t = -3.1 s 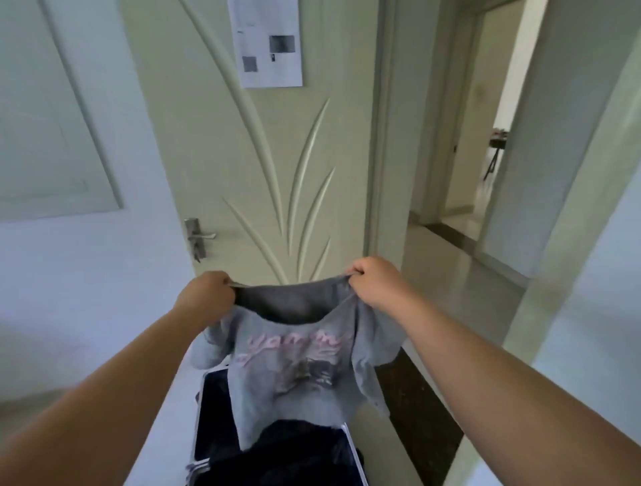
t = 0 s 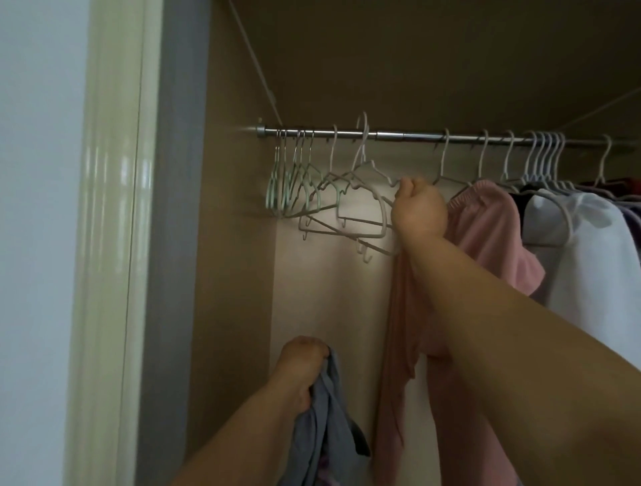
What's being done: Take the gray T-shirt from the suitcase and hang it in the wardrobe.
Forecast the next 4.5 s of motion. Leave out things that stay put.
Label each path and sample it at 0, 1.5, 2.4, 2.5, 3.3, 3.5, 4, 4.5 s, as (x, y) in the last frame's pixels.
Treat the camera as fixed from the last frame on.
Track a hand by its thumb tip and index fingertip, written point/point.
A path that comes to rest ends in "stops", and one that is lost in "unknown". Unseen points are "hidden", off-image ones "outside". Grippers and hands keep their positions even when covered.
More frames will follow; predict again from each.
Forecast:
gray T-shirt with kitten print: (322, 426) (315, 422) (309, 420) (307, 419) outside outside outside outside
white plastic hanger: (359, 200) (329, 211) (329, 189) (333, 189) (429, 241) (488, 283) outside outside
left hand: (325, 353)/(328, 349) (312, 352)/(320, 352) (308, 353)/(316, 354) (304, 353)/(311, 356) (388, 348)/(389, 348) (400, 369)/(417, 356) (514, 476)/(529, 434) outside
right hand: (410, 175)/(404, 189) (368, 220)/(372, 207) (370, 165)/(373, 176) (376, 162)/(378, 172) (515, 352)/(494, 348) (564, 459)/(539, 456) outside outside

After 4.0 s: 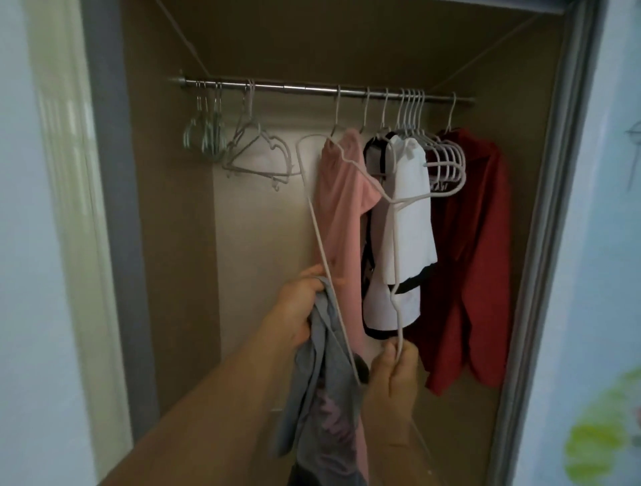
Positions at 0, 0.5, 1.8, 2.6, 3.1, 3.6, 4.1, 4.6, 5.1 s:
gray T-shirt with kitten print: (322, 401) (279, 475) (223, 457) (283, 461) outside (279, 478) (244, 439) (216, 459) (263, 458)
white plastic hanger: (359, 240) (331, 304) (361, 403) (321, 399) (313, 405) (301, 380) (267, 346) (216, 361) (227, 357)
left hand: (321, 287)/(333, 270) (290, 344)/(310, 335) (246, 331)/(246, 341) (301, 347)/(295, 342) (330, 361)/(320, 364) (308, 331)/(302, 340) (270, 299)/(265, 305) (209, 313)/(208, 325) (213, 315)/(211, 335)
right hand: (388, 347)/(376, 355) (353, 301)/(349, 307) (365, 363)/(357, 363) (336, 342)/(347, 365) (331, 330)/(336, 356) (344, 380)/(340, 394) (304, 402)/(309, 413) (349, 456)/(339, 410) (366, 341)/(360, 329)

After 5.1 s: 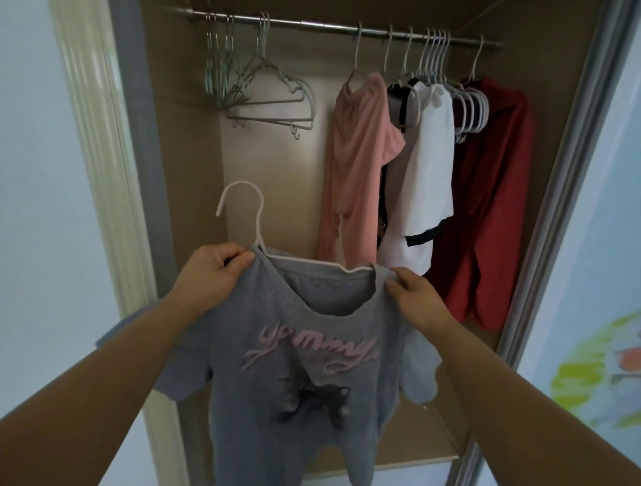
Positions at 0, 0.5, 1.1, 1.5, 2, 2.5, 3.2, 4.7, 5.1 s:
gray T-shirt with kitten print: (301, 376) (315, 378) (347, 352) (364, 345) (342, 357) (331, 351) (372, 343) (351, 156) (351, 139)
white plastic hanger: (262, 293) (301, 278) (355, 250) (369, 243) (347, 254) (335, 249) (352, 251) (342, 88) (341, 66)
left hand: (249, 254)/(249, 271) (273, 258)/(269, 262) (231, 236)/(242, 241) (231, 223)/(229, 225) (284, 233)/(281, 234) (271, 227)/(269, 227) (354, 221)/(360, 219) (352, 146)/(353, 131) unknown
right hand: (389, 281)/(382, 271) (370, 264)/(389, 282) (423, 244)/(441, 265) (432, 239)/(442, 259) (401, 233)/(392, 243) (406, 252)/(410, 265) (375, 251)/(380, 240) (368, 49)/(368, 60) (369, 23)/(368, 34)

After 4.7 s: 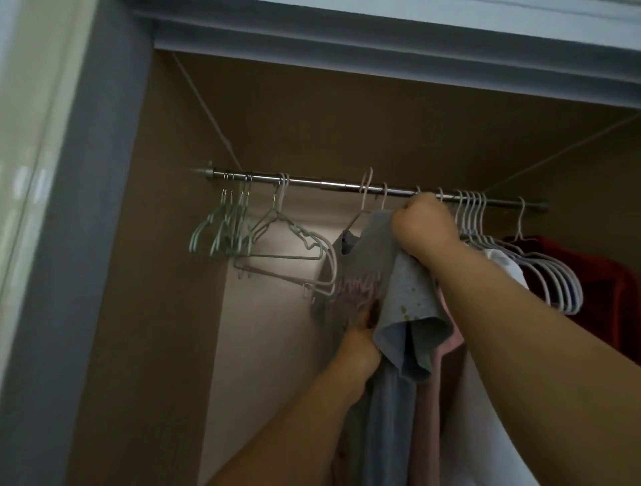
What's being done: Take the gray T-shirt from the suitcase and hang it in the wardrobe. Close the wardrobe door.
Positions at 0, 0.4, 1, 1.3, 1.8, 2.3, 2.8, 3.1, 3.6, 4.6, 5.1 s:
gray T-shirt with kitten print: (381, 331) (380, 309) (369, 332) (370, 345) (371, 359) stops
white plastic hanger: (366, 246) (365, 223) (357, 251) (358, 255) (354, 250) stops
right hand: (401, 211)/(400, 221) (401, 185)/(399, 196) (377, 225)/(384, 230) (378, 235)/(383, 242) (429, 277)/(427, 263) (549, 424)/(531, 391) outside outside outside outside (543, 377)/(556, 310)

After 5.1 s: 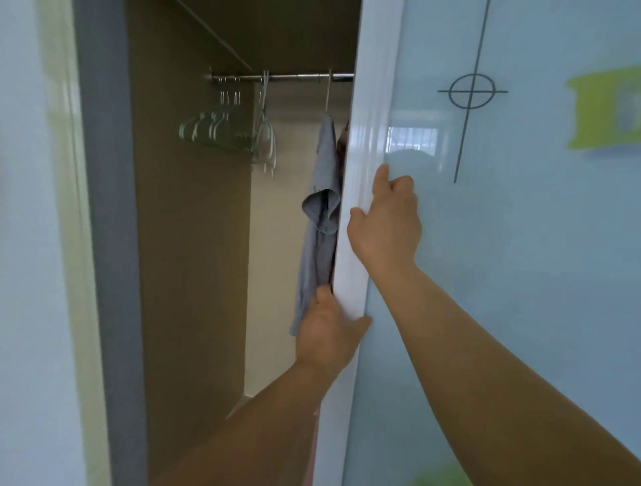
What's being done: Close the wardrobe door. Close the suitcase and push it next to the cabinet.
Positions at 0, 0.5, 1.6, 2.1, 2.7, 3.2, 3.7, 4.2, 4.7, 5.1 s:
light blue sliding wardrobe door: (491, 246) (353, 231) (226, 200) (217, 194) (211, 202) (156, 320) (156, 320) hidden hidden hidden
left hand: (370, 311)/(332, 292) (261, 295)/(236, 275) (139, 270)/(111, 251) (126, 271)/(107, 258) (114, 273)/(102, 262) outside outside outside outside outside
right hand: (359, 206)/(387, 160) (256, 201)/(268, 151) (138, 192)/(137, 156) (122, 192)/(121, 153) (111, 188)/(112, 154) (62, 348)/(61, 365) outside outside outside outside

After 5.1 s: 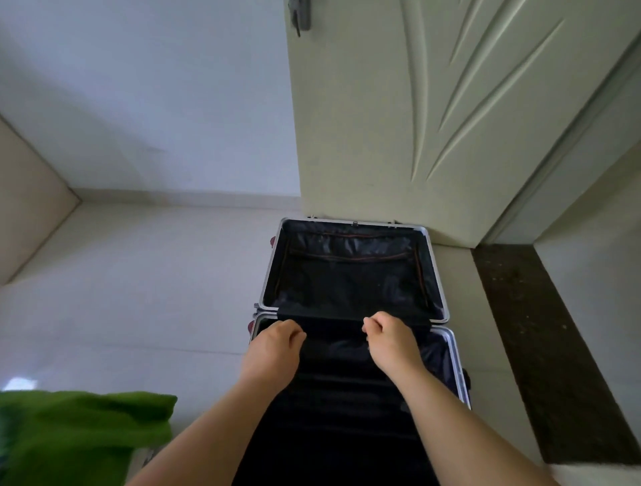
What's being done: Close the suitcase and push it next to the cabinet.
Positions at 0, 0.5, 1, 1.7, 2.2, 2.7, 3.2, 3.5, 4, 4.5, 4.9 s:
silver suitcase with black lining: (351, 341) (351, 341) (351, 341) (350, 309) (346, 311) (342, 293) (345, 280) (348, 276) (349, 273) (346, 279) (355, 289)
left hand: (301, 329)/(300, 335) (291, 319)/(293, 321) (286, 297)/(288, 297) (265, 284)/(264, 281) (263, 289)/(269, 287) (252, 287)/(252, 283) (248, 289)/(248, 281) (247, 295)/(246, 285) (247, 304)/(244, 290) (247, 308)/(244, 292) (237, 263)/(199, 246)
right hand: (368, 318)/(365, 335) (331, 328)/(327, 331) (332, 310)/(328, 322) (332, 313)/(333, 321) (333, 315)/(333, 322) (329, 321)/(327, 332) (315, 322)/(324, 329) (322, 303)/(321, 306) (372, 222)/(354, 230) (371, 216)/(362, 225) (358, 222)/(352, 227)

